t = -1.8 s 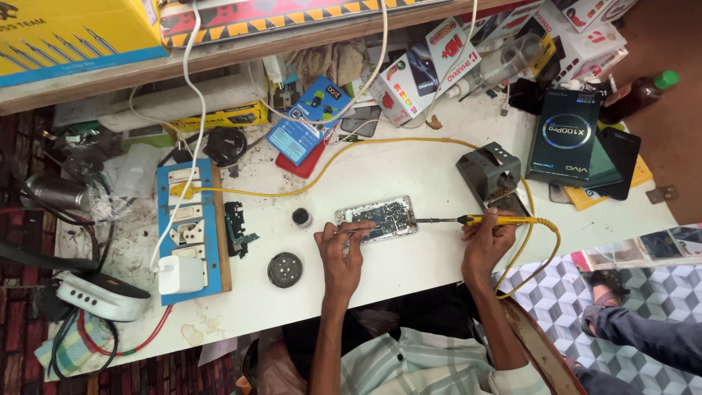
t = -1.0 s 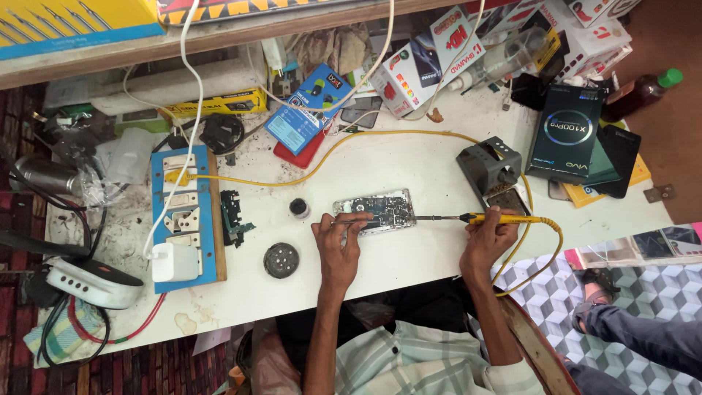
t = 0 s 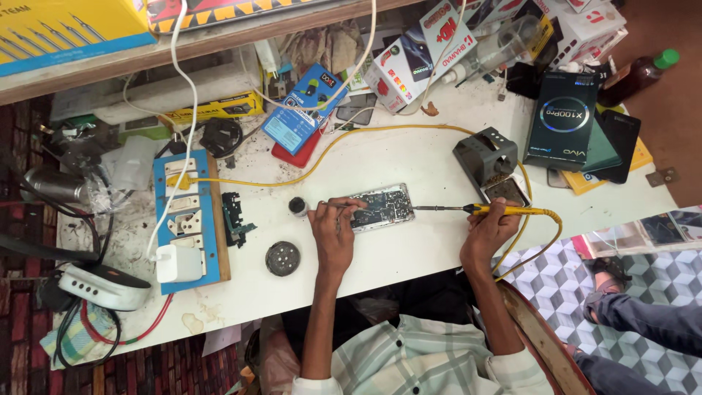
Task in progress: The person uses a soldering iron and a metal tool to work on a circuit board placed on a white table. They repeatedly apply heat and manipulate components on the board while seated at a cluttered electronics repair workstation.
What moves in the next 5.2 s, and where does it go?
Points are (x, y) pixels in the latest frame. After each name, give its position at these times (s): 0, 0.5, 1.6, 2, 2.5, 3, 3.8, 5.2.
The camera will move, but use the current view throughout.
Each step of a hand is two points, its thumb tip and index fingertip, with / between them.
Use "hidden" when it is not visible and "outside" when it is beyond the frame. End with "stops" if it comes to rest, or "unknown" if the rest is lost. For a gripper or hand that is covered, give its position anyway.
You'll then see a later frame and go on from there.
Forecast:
yellow soldering iron: (480, 210) (484, 209) (480, 204) (476, 204) (479, 206) (477, 201) (478, 201) (463, 197)
right hand: (503, 198)/(494, 204) (503, 205)/(494, 211) (499, 195)/(491, 203) (492, 192)/(486, 200) (500, 190)/(496, 197) (492, 190)/(487, 197) (496, 189)/(490, 198) (477, 183)/(473, 192)

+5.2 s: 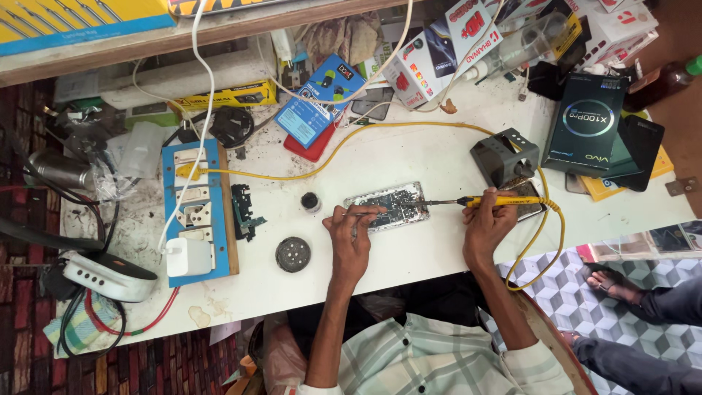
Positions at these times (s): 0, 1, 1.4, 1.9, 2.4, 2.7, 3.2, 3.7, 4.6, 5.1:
right hand: (492, 188)/(487, 197) (488, 188)/(482, 195) (488, 189)/(483, 197) (492, 188)/(485, 195) (487, 187)/(481, 194) (490, 187)/(483, 194) (497, 192)/(490, 199) (504, 192)/(496, 199) stops

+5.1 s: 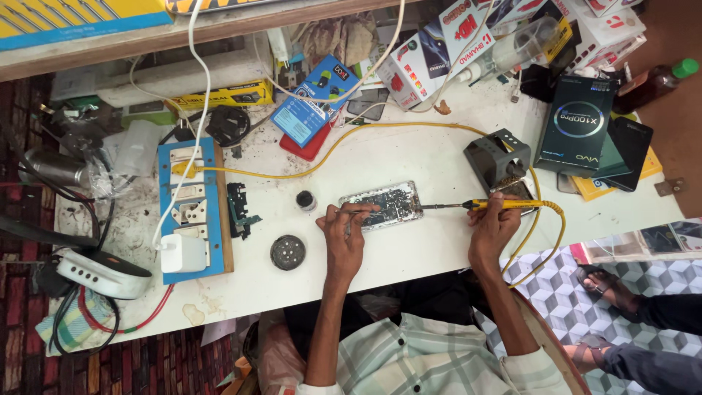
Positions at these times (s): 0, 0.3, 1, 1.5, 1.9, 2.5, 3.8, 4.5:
yellow soldering iron: (480, 204) (481, 202) (486, 201) (488, 198) (491, 198) (494, 198) stops
right hand: (498, 194)/(491, 199) (497, 193)/(490, 198) (508, 189)/(495, 195) (506, 188)/(490, 191) (512, 189)/(494, 193) (512, 190)/(497, 195) (517, 197)/(502, 199) (520, 193)/(504, 196)

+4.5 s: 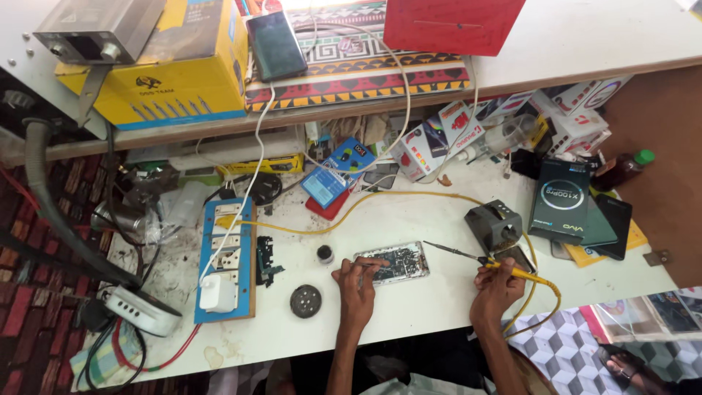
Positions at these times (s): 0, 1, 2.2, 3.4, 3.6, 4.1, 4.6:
yellow soldering iron: (495, 266) (492, 267) (480, 270) (473, 271) (474, 273) (473, 272) (481, 274)
right hand: (513, 261)/(499, 263) (507, 261)/(496, 269) (497, 261)/(489, 269) (485, 260)/(480, 267) (488, 263)/(483, 269) (485, 261)/(481, 267) (495, 264)/(490, 270)

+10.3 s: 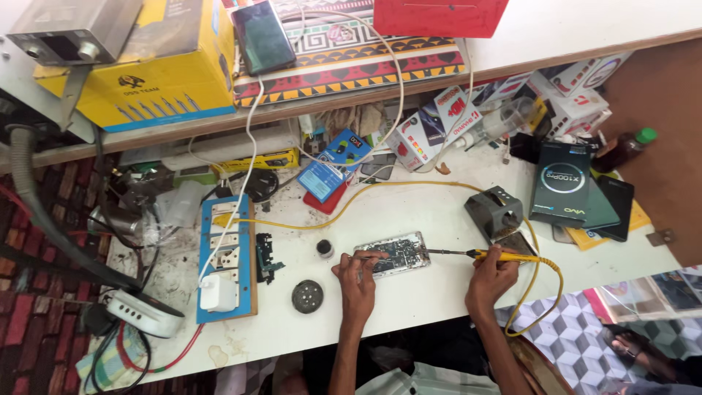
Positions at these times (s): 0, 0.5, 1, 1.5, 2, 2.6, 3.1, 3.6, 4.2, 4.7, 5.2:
yellow soldering iron: (485, 255) (490, 257) (488, 254) (482, 256) (479, 250) (474, 247) (472, 245) stops
right hand: (496, 243)/(491, 249) (505, 247)/(497, 252) (505, 245)/(495, 253) (492, 244)/(488, 253) (489, 237)/(487, 247) (481, 234)/(481, 241) (480, 234)/(479, 241) (475, 232)/(475, 239) stops

